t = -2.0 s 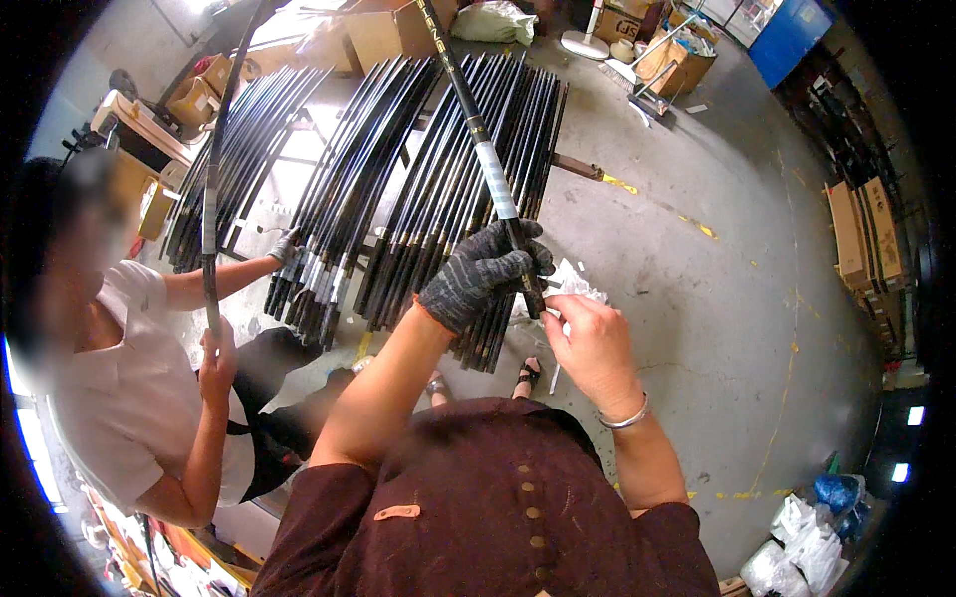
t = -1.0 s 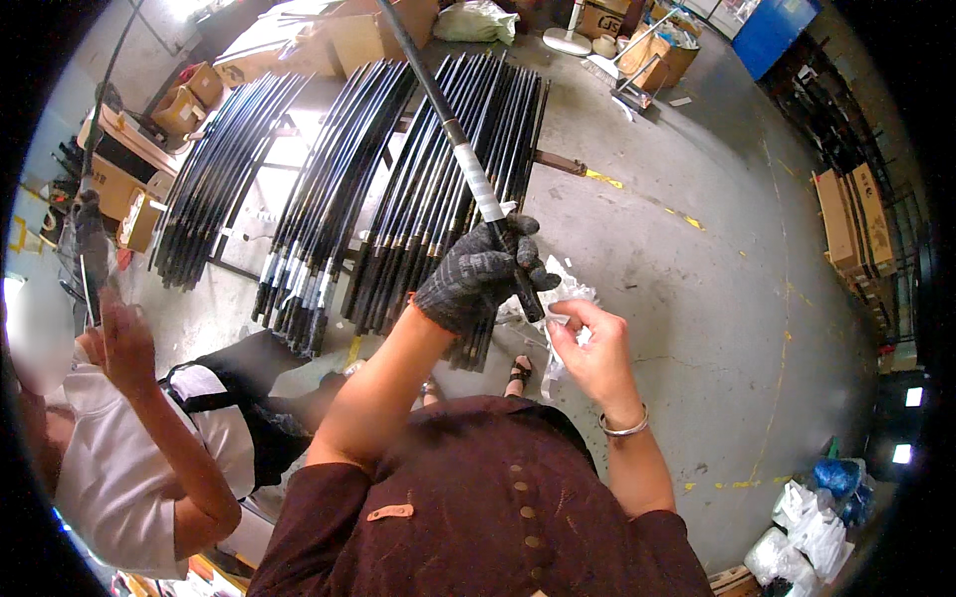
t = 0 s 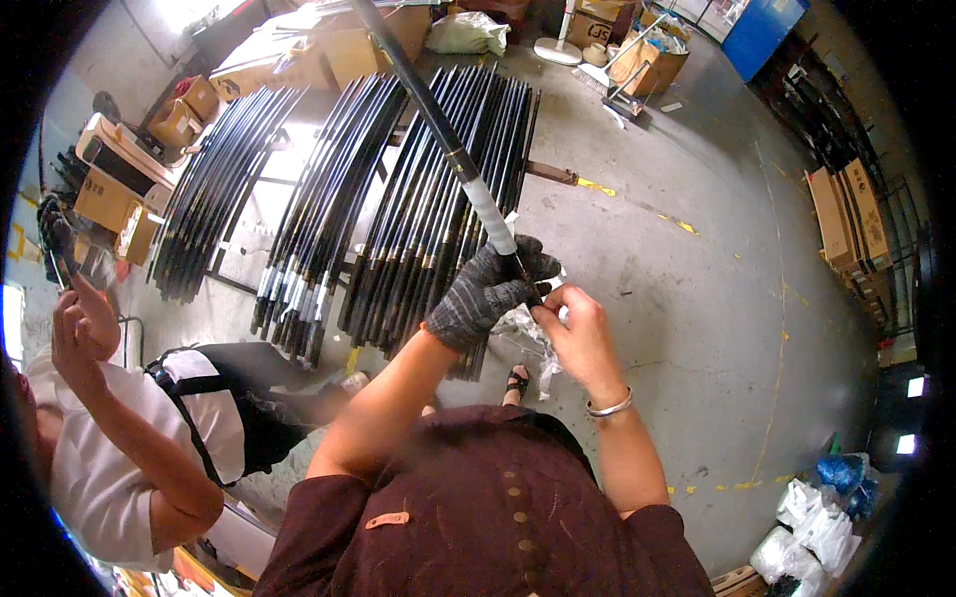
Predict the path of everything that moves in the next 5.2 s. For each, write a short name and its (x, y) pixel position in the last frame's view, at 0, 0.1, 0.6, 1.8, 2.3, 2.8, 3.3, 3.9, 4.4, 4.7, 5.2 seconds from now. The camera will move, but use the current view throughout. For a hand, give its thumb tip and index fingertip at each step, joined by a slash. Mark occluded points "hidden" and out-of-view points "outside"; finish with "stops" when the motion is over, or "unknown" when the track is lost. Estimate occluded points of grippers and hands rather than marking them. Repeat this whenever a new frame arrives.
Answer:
black fishing rod section: (460, 164) (466, 167) (518, 146) (490, 168) (483, 149) (545, 165) (523, 161) (477, 187) (452, 196) (469, 173) (371, 204)
bunch of white tape strips: (538, 346) (541, 358) (533, 347) (544, 317) (626, 361) (578, 290) (535, 334) (611, 327) (647, 345) (660, 336) (712, 384)
left hand: (531, 286)/(535, 244) (534, 285)/(535, 243) (537, 289)/(541, 268) (512, 308)/(518, 271) (483, 292)/(493, 241) (511, 291)/(488, 222) (509, 281)/(497, 231) (466, 280)/(485, 271) (475, 247)/(482, 231) (477, 243)/(480, 200) (377, 264)/(362, 240)
right hand: (539, 312)/(552, 309) (536, 315)/(547, 312) (547, 309)/(553, 302) (559, 280)/(565, 272) (657, 318)/(658, 322) (587, 273)/(580, 264) (501, 267)/(513, 268) (627, 281)/(634, 283) (660, 314)/(667, 316) (674, 317)/(679, 318) (730, 356)/(733, 355)

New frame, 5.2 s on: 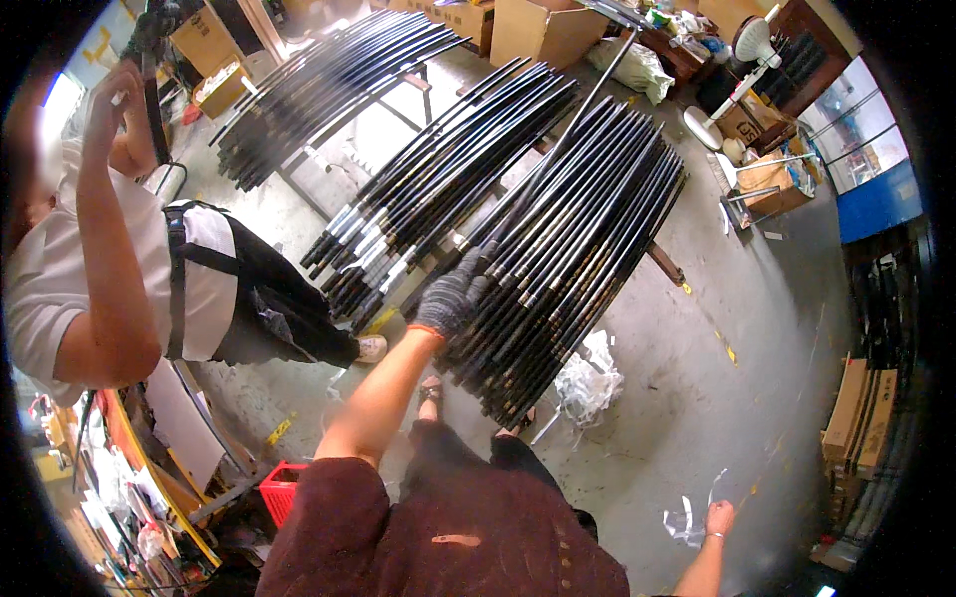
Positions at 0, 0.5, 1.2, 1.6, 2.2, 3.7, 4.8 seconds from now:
black fishing rod section: (509, 219) (484, 238) hidden hidden hidden hidden hidden
black fishing rod section: hidden hidden (430, 241) (496, 255) (703, 275) (682, 268) (685, 329)
bunch of white tape strips: (687, 519) (658, 497) (627, 477) (622, 451) (607, 479) (627, 465) (598, 435)
left hand: (485, 285)/(480, 250) (452, 287)/(465, 268) (379, 321)/(374, 299) (449, 344)/(453, 329) (657, 390)/(662, 373) (666, 410)/(674, 373) (632, 469)/(644, 441)
right hand: (714, 505)/(717, 505) (672, 498)/(678, 503) (668, 479)/(674, 474) (652, 461)/(650, 451) (618, 465)/(639, 450) (642, 433)/(654, 440) (627, 399)/(634, 400)

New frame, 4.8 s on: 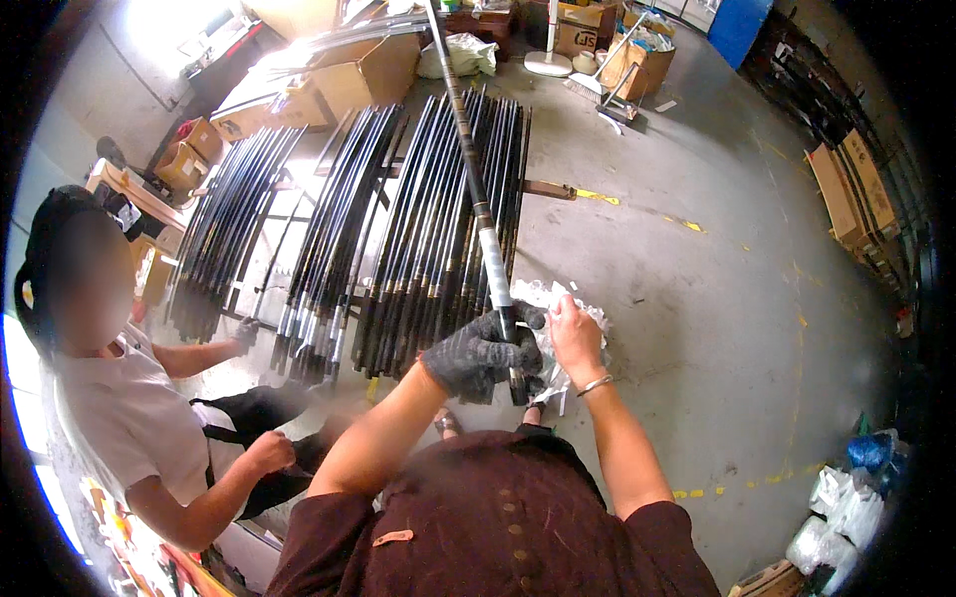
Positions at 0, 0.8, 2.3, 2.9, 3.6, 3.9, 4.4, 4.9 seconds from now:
black fishing rod section: (482, 213) (535, 208) (554, 207) (523, 207) (434, 233) (375, 255) (393, 258) hidden
bunch of white tape strips: (550, 358) (647, 347) (543, 345) (544, 326) (655, 363) (687, 432) (691, 446) (650, 424)
left hand: (525, 353)/(541, 327) (525, 342)/(535, 288) (529, 314)/(521, 270) (530, 325)/(535, 280) (441, 291)/(458, 287) (394, 309)/(379, 287) (392, 306)/(389, 287) (354, 372)/(337, 365)
right hand: (553, 311)/(562, 309) (677, 317)/(680, 318) (529, 299)/(533, 292) (540, 304)/(541, 306) (696, 326)/(700, 324) (720, 407)/(725, 405) (738, 413)/(737, 420) (686, 389)/(686, 393)

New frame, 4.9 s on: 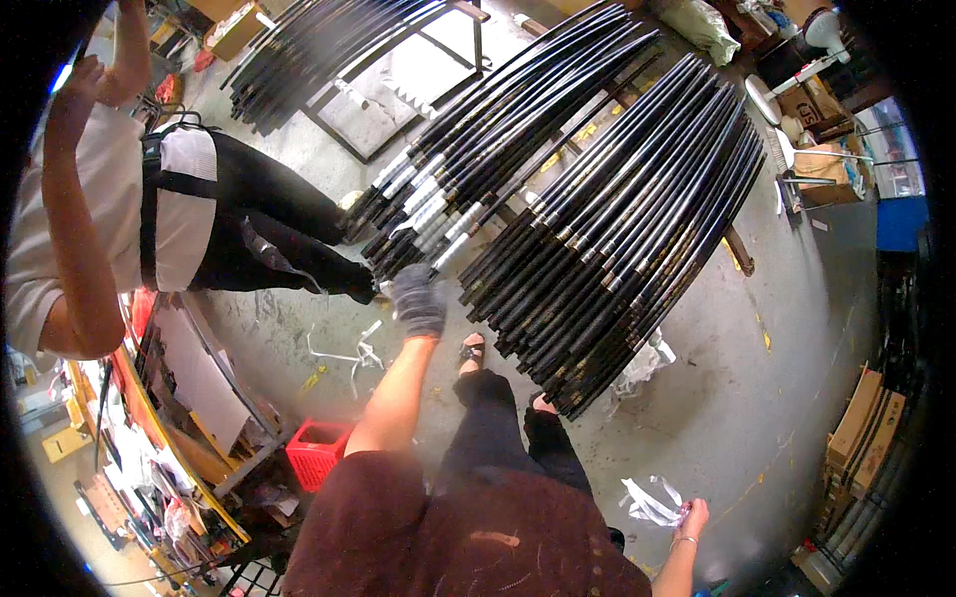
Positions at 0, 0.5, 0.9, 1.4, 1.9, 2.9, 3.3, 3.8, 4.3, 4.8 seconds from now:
black fishing rod section: (481, 221) (501, 226) (588, 239) (772, 289) (792, 297) (771, 300) (773, 312) (759, 327) (718, 314) (718, 263)
bunch of white tape strips: (653, 503) (654, 480) (656, 462) (644, 487) (637, 488) (668, 495) (693, 475) (649, 487) (640, 472) (698, 458)
left hand: (444, 285)/(430, 265) (441, 320)/(443, 312) (498, 381)/(521, 348) (679, 440)/(694, 417) (725, 433)/(738, 390) (713, 457)/(734, 389) (718, 462)/(736, 419) (707, 458)/(708, 440) (696, 435)/(696, 422) (685, 404)/(685, 382)
right hand: (695, 502)/(693, 504) (692, 483)/(692, 487) (691, 455)/(695, 464) (657, 487)/(660, 467) (647, 480)/(663, 474) (691, 486)/(696, 487) (689, 479)/(704, 478) (681, 452)/(683, 453) (671, 433)/(671, 438) (703, 467)/(703, 475)

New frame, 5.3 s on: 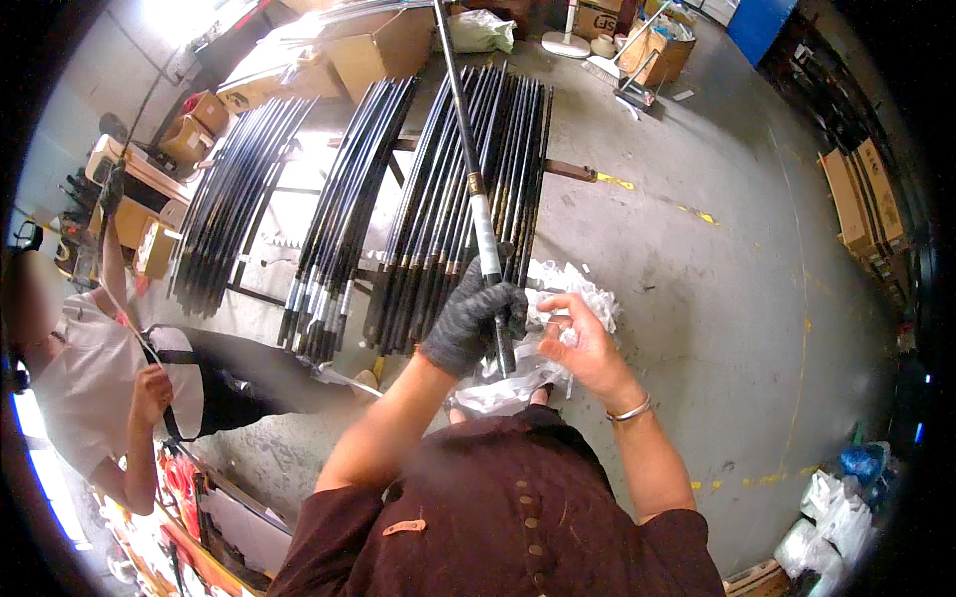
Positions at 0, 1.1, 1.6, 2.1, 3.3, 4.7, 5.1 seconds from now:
black fishing rod section: (475, 184) (448, 162) (512, 161) (497, 125) (512, 126) (514, 103) (526, 105)
bunch of white tape strips: (508, 388) (508, 372) (566, 356) (551, 352) (558, 337) (563, 312) (576, 309)
left hand: (513, 291)/(511, 266) (517, 248)/(512, 250) (536, 285)/(527, 254) (520, 225)/(533, 208) (558, 238)/(559, 203) (596, 260)/(557, 214) (601, 260)/(562, 217)
right hand: (540, 341)/(543, 331) (530, 353)/(540, 360) (579, 322)/(583, 325) (534, 360)/(541, 329) (573, 317)/(577, 314) (587, 320)/(592, 309) (589, 309)/(598, 313)

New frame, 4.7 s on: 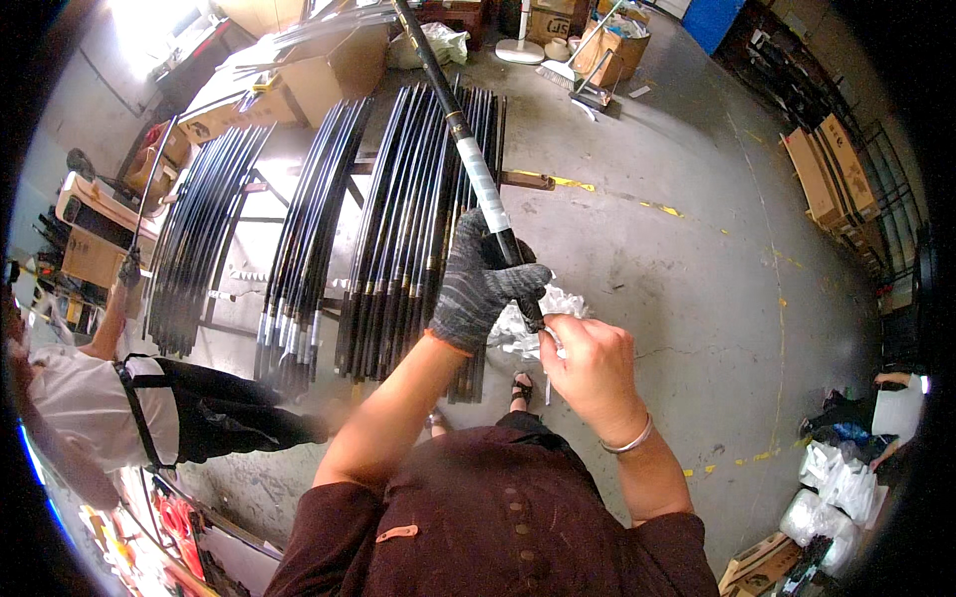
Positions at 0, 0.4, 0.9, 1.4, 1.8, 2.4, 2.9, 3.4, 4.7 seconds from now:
black fishing rod section: (457, 125) (470, 126) (479, 124) (465, 121) (433, 142) (483, 148) (468, 153) (446, 140) (498, 192)
bunch of white tape strips: (523, 331) (535, 327) (518, 362) (548, 349) (532, 329) (561, 380) (526, 363) (550, 354) (563, 327)
left hand: (551, 278)/(509, 233) (556, 276)/(514, 237) (550, 260)/(514, 234) (553, 264)/(515, 236) (534, 273)/(526, 237) (523, 275)/(537, 244) (527, 277)/(539, 246) (521, 263)/(524, 239) (529, 326)/(532, 300)
right hand: (547, 337)/(552, 326) (549, 325)/(559, 328) (538, 392)/(543, 386) (529, 358)/(554, 328) (559, 334)/(564, 333) (568, 343)/(563, 330) (554, 347)/(557, 352) (553, 384)/(556, 377) (564, 327)/(570, 328)

